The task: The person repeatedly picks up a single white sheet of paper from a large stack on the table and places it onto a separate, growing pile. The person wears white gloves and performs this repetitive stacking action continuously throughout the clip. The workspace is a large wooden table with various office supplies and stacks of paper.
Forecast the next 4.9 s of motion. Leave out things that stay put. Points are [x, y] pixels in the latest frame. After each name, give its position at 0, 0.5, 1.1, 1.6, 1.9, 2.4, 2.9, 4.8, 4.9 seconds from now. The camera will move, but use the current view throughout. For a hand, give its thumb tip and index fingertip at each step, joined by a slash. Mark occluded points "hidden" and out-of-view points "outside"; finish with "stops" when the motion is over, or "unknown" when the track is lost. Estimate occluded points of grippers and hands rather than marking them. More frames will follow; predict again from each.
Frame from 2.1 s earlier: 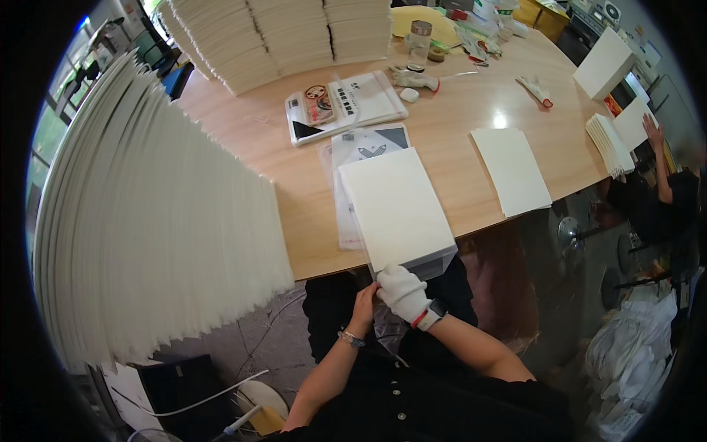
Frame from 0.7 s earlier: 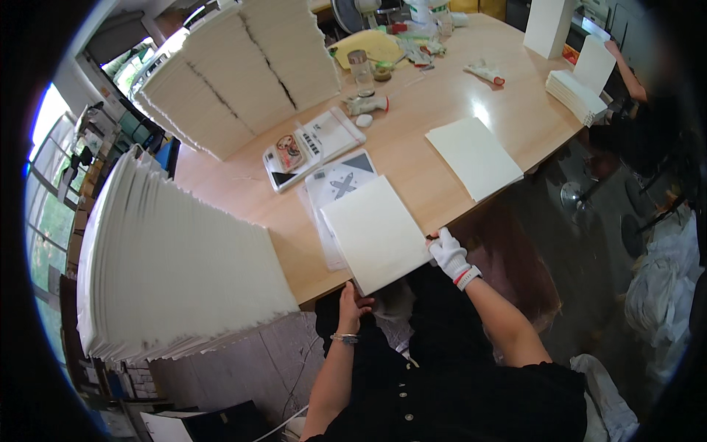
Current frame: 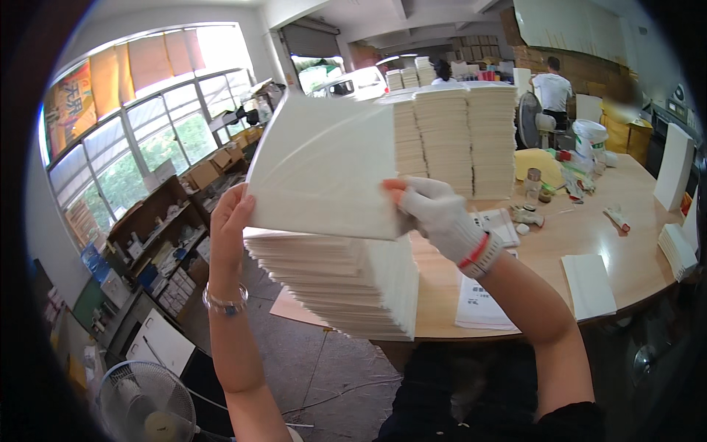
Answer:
white paper pack in clear sleeve: [324, 166] [307, 181] stops
thin bundle of white paper: [589, 285] [589, 285] [589, 285] [593, 289] [593, 288] [599, 280] [512, 355] [503, 312] [503, 312]
printed clear plastic sleeve: [484, 302] [484, 302] [484, 302] [484, 302] [528, 256] [512, 266] [495, 275] [509, 311] [510, 310]
left hand: [249, 195]/[255, 183] [232, 288]/[219, 266] [469, 338]/[473, 333] [477, 334]/[480, 330] [471, 325]/[476, 314] [471, 315]/[471, 313] [473, 309]/[473, 306] [462, 358]/[472, 364] [461, 359]/[462, 356]
right hand: [398, 191]/[388, 202] [492, 287]/[483, 292] [602, 319]/[601, 321] [603, 319]/[603, 321] [606, 319]/[601, 320] [613, 300]/[612, 301] [548, 377]/[540, 370] [593, 349]/[590, 354] [562, 403]/[562, 401]

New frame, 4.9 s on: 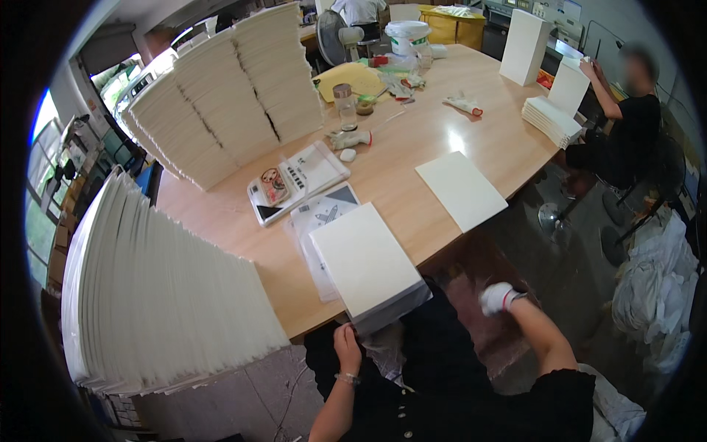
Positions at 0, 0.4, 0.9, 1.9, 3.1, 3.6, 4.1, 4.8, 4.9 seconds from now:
thin bundle of white paper: [365, 260] [363, 261] [366, 263] [82, 276] [74, 288] stops
printed clear plastic sleeve: [368, 266] [364, 265] [366, 263] [80, 279] [74, 288] stops
thin bundle of white paper: [461, 190] [461, 190] [461, 190] [461, 190] [408, 309] [402, 291] [403, 308] [367, 266] [366, 267]
printed clear plastic sleeve: [325, 212] [325, 212] [325, 212] [325, 212] [336, 240] [336, 235] [337, 247] [369, 272] [369, 273]
left hand: [352, 329]/[352, 324] [356, 328]/[353, 324] [339, 315]/[348, 317] [64, 350]/[61, 330] [334, 275]/[334, 274] [326, 271]/[330, 273] [398, 302]/[392, 291] [376, 331]/[384, 325] [373, 332]/[386, 328]
right hand: [489, 309]/[488, 305] [423, 290]/[421, 287] [412, 277]/[420, 270] [129, 273]/[118, 278] [472, 294]/[459, 283] [447, 312]/[446, 308] [449, 337]/[445, 332] [394, 325]/[395, 324] [383, 330]/[386, 326]

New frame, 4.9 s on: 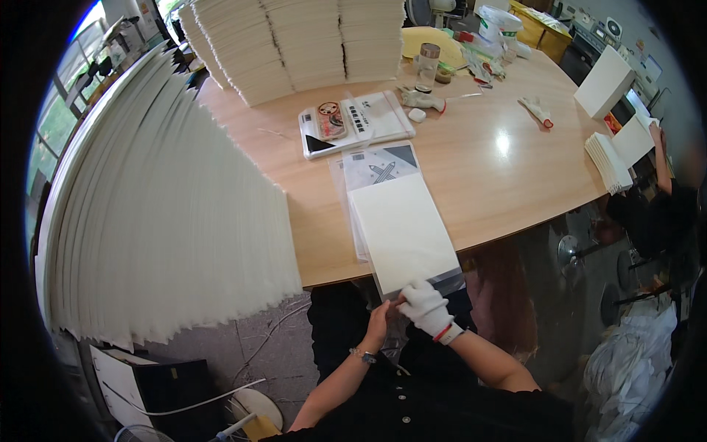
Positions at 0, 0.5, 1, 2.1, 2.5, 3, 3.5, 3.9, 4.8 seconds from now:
thin bundle of white paper: [403, 233] [396, 236] [398, 234] hidden [74, 180] [105, 164] [84, 167] stops
printed clear plastic sleeve: [405, 241] [399, 244] [398, 233] hidden [72, 182] [105, 164] [84, 167] stops
left hand: [387, 301]/[400, 301] [371, 308]/[375, 304] [370, 286]/[364, 291] unknown
right hand: [403, 303]/[406, 300] [492, 297]/[493, 295] [446, 264]/[451, 266] [106, 137]/[109, 131] [157, 70]/[150, 83] [199, 30]/[195, 42] [582, 171]/[573, 168] [612, 273]/[608, 272] [595, 269]/[589, 264]

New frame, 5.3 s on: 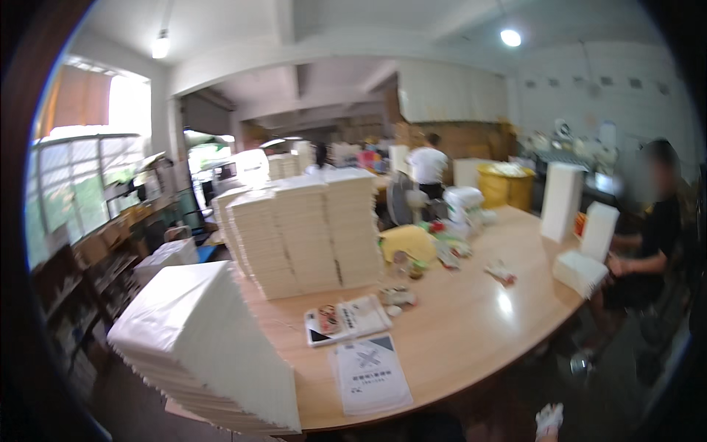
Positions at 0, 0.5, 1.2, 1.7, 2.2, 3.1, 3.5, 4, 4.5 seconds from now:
staggered stack of white paper: [580, 273] [580, 273] [580, 273] [580, 273] [483, 335] stops
thin bundle of white paper: hidden hidden [503, 303] [503, 303] [485, 330] [484, 326] [494, 320] [419, 435] [414, 427]
left hand: outside outside outside outside [445, 347]/[470, 349] outside/[357, 439] [368, 403]/[366, 398] [367, 402]/[366, 400] [361, 393]/[360, 391]
right hand: [561, 403]/[556, 403] [505, 437]/outside [501, 373]/[504, 382] [523, 309]/[524, 313] [531, 345]/[526, 351] [515, 354]/[507, 354] [516, 333]/[515, 333] [467, 436]/[460, 427] [459, 434]/[454, 429]

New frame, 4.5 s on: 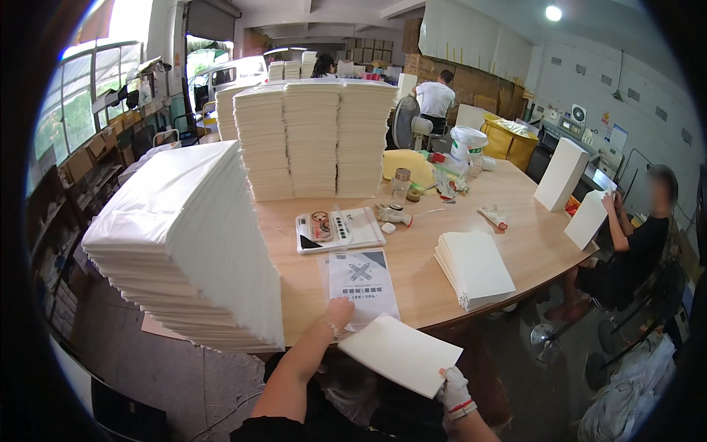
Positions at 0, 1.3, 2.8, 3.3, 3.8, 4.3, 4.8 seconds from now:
thin bundle of white paper: [401, 354] [393, 346] [372, 318] [375, 319] [241, 171] [161, 183] [161, 183]
printed clear plastic sleeve: [361, 287] [375, 309] [373, 317] [375, 319] [240, 171] [161, 183] [161, 183]
left hand: [349, 309]/[348, 307] [391, 366]/[393, 363] [346, 362]/[342, 362] [356, 352]/[354, 356] [163, 274]/[149, 231] [86, 264]/[79, 224] [313, 369]/[315, 362]
right hand: [443, 369]/[438, 363] [415, 376]/[412, 373] [415, 349]/[416, 350] [410, 344]/[414, 333] [327, 250]/[317, 221] [281, 254]/[268, 259] [498, 300]/[494, 300]

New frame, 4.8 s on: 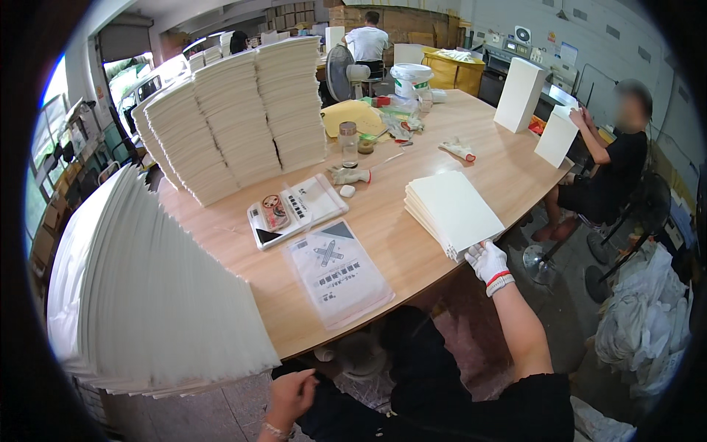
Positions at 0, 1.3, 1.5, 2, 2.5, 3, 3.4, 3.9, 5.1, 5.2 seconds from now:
thin bundle of white paper: [457, 209] [457, 206] [459, 220] [455, 219] [425, 307] [403, 315] [396, 331] [360, 288] [357, 296] [357, 296]
printed clear plastic sleeve: [338, 273] [338, 273] [338, 273] [338, 273] [335, 271] [331, 264] [342, 274] [362, 296] stops
left hand: [312, 379]/[312, 372] [354, 375]/[357, 367] [363, 365]/[364, 357] [351, 334]/[350, 329] [336, 296]/[335, 293] [333, 302]/[333, 297] [391, 340]/[387, 329] [361, 352]/[364, 347] [339, 341]/[338, 349] [337, 342]/[339, 349]
right hand: [485, 240]/[480, 241] [468, 240]/[470, 240] [463, 274]/[465, 271] [483, 254]/[473, 262] [476, 304]/[467, 296] [446, 332]/[438, 329] [433, 356]/[426, 352] [386, 347]/[386, 347] [404, 304]/[412, 306] [405, 304]/[413, 304]

